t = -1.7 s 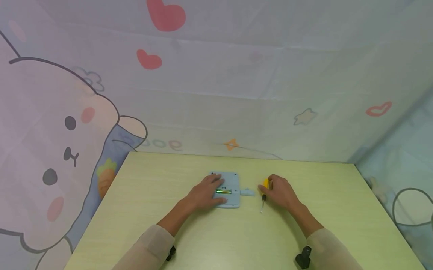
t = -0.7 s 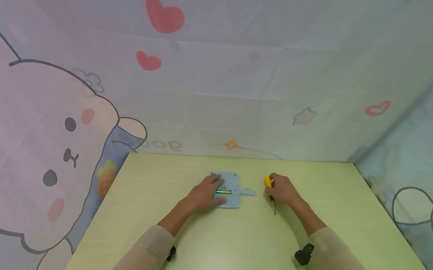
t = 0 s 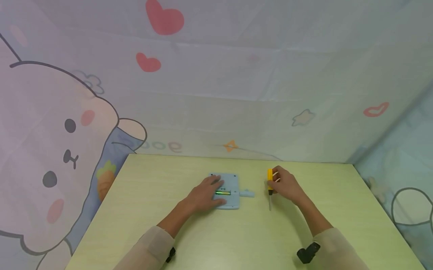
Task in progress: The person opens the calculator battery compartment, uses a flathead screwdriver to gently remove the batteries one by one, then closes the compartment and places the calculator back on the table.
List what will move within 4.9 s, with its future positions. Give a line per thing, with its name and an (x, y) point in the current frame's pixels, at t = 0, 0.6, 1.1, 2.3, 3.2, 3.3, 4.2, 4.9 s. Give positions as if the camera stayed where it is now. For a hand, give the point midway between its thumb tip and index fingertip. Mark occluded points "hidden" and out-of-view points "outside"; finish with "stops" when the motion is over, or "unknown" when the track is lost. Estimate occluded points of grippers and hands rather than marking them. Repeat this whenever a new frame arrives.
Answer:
yellow-handled screwdriver: (270, 182) (268, 176) (266, 175) (261, 173) (254, 171) (253, 171) (245, 173) (239, 174)
right hand: (264, 175) (262, 169) (261, 168) (256, 167) (250, 166) (249, 167) (241, 168) (236, 169)

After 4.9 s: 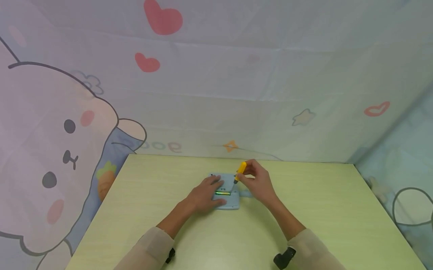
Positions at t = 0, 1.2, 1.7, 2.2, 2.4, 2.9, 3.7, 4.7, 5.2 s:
yellow-handled screwdriver: (239, 174) (237, 177) (239, 177) (242, 177) (244, 177) (248, 177) (238, 179) (248, 177) (248, 177)
right hand: (236, 169) (232, 173) (234, 174) (237, 175) (239, 174) (243, 173) (232, 177) (243, 173) (243, 173)

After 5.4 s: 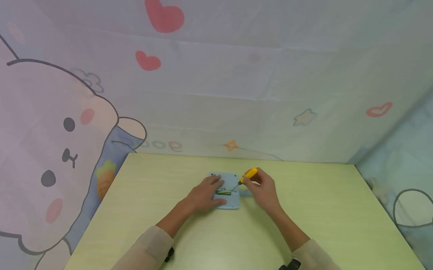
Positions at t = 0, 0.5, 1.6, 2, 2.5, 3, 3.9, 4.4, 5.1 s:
yellow-handled screwdriver: (246, 177) (248, 175) (255, 175) (258, 175) (261, 175) (264, 177) (267, 180) (267, 182) (267, 186)
right hand: (241, 174) (243, 170) (251, 171) (253, 171) (257, 171) (260, 172) (261, 174) (263, 177) (263, 180)

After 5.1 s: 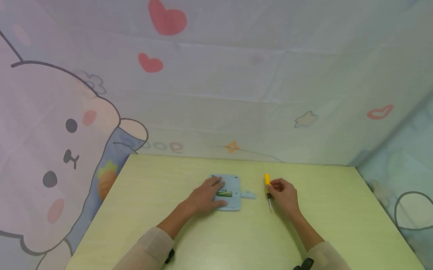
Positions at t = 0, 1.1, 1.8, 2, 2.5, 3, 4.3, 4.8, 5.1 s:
right hand: (264, 182) (264, 187) (264, 188) (264, 188) (264, 189) (265, 189) (249, 188) (242, 189) (239, 190)

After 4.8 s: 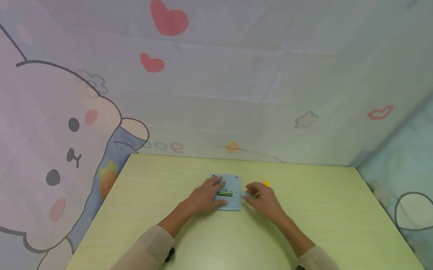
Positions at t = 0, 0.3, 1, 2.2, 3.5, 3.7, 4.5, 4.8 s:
right hand: (242, 189) (239, 189) (235, 189) (225, 190) stops

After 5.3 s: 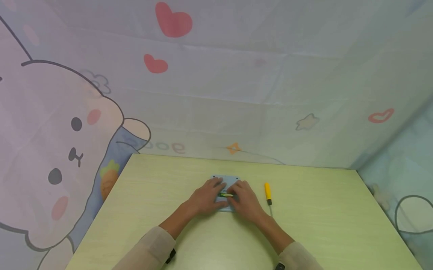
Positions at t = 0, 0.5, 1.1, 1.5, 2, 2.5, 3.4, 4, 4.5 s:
green and yellow battery: (227, 194) (229, 194) (235, 194) (237, 194) (241, 194) (247, 193) (251, 194) (252, 195) (252, 198)
right hand: (226, 192) (228, 192) (234, 192) (235, 192) (238, 192) (242, 192) (246, 192) (248, 194) (249, 196)

